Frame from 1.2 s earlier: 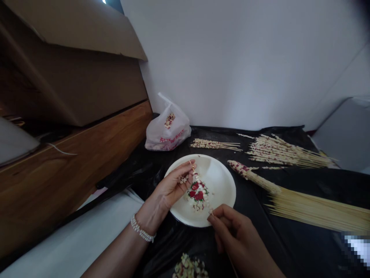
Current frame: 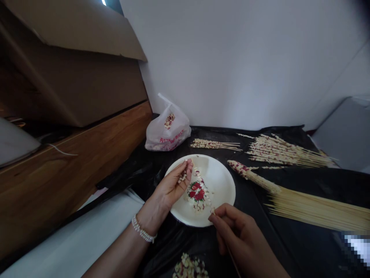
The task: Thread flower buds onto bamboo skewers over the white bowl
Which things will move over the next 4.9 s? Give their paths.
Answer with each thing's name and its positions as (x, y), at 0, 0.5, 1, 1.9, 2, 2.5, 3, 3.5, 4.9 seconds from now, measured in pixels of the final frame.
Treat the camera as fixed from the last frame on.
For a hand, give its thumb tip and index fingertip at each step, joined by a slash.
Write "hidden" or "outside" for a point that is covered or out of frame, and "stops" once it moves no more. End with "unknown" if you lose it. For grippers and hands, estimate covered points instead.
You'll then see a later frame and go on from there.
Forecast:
left hand: (186, 166)/(188, 160) (193, 174)/(193, 162) (192, 174)/(191, 162) (188, 166)/(190, 160) (188, 166)/(189, 160) (190, 168)/(190, 160) (189, 166)/(190, 160) (190, 170)/(189, 159) (192, 173)/(191, 160)

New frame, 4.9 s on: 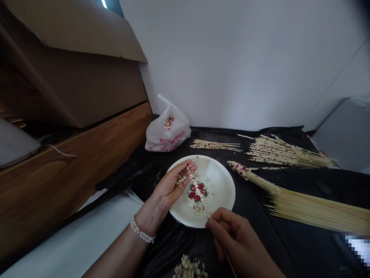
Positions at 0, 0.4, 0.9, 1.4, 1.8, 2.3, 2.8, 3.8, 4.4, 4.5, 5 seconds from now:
left hand: (192, 173)/(190, 161) (187, 164)/(187, 160) (189, 166)/(190, 162) (191, 168)/(191, 164) (194, 170)/(195, 166) (190, 173)/(190, 166) (192, 175)/(191, 164) (191, 180)/(191, 163) (192, 172)/(191, 162) (191, 171)/(191, 164) (189, 168)/(189, 160)

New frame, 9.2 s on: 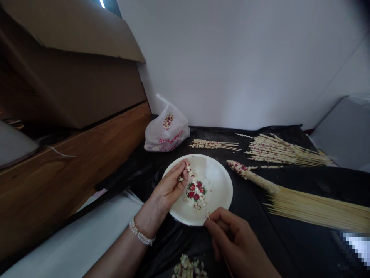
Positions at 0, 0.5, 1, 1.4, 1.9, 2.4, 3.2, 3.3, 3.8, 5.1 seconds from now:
left hand: (185, 167)/(184, 158) (186, 168)/(186, 159) (187, 169)/(185, 160) (187, 168)/(185, 159) (187, 168)/(188, 161) (185, 167)/(185, 161) (185, 164)/(183, 159) (186, 164)/(184, 161) (185, 165)/(185, 163) (189, 180)/(188, 164)

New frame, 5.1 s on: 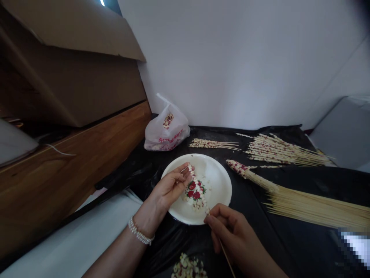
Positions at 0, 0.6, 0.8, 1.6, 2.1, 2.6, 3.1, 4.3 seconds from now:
left hand: (189, 179)/(188, 163) (180, 162)/(183, 163) (180, 163)/(187, 161) (179, 160)/(183, 158) (181, 163)/(183, 158) (184, 162)/(186, 157) (186, 164)/(187, 159) (188, 167)/(189, 164)
right hand: (203, 213)/(209, 230) (201, 217)/(209, 234) (201, 217)/(208, 235) (199, 223)/(206, 238) (200, 223)/(206, 239) (200, 218)/(208, 235) (200, 218)/(206, 234) (204, 219)/(209, 235)

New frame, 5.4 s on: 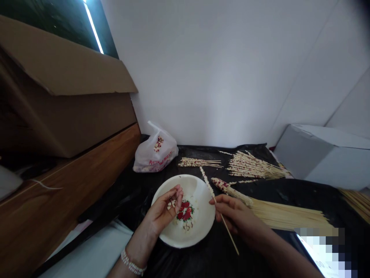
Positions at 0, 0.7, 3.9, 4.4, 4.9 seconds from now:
bamboo skewer threaded with flower buds: (217, 207) (198, 161) hidden hidden hidden
white bowl with red flower pattern: (184, 211) (184, 211) (185, 207) (192, 199) (191, 197)
left hand: (178, 192)/(178, 186) (178, 192)/(177, 186) (165, 201)/(158, 214) (174, 190)/(171, 199) (166, 187)/(164, 202)
right hand: (213, 199)/(209, 203) (206, 163)/(206, 159) unknown

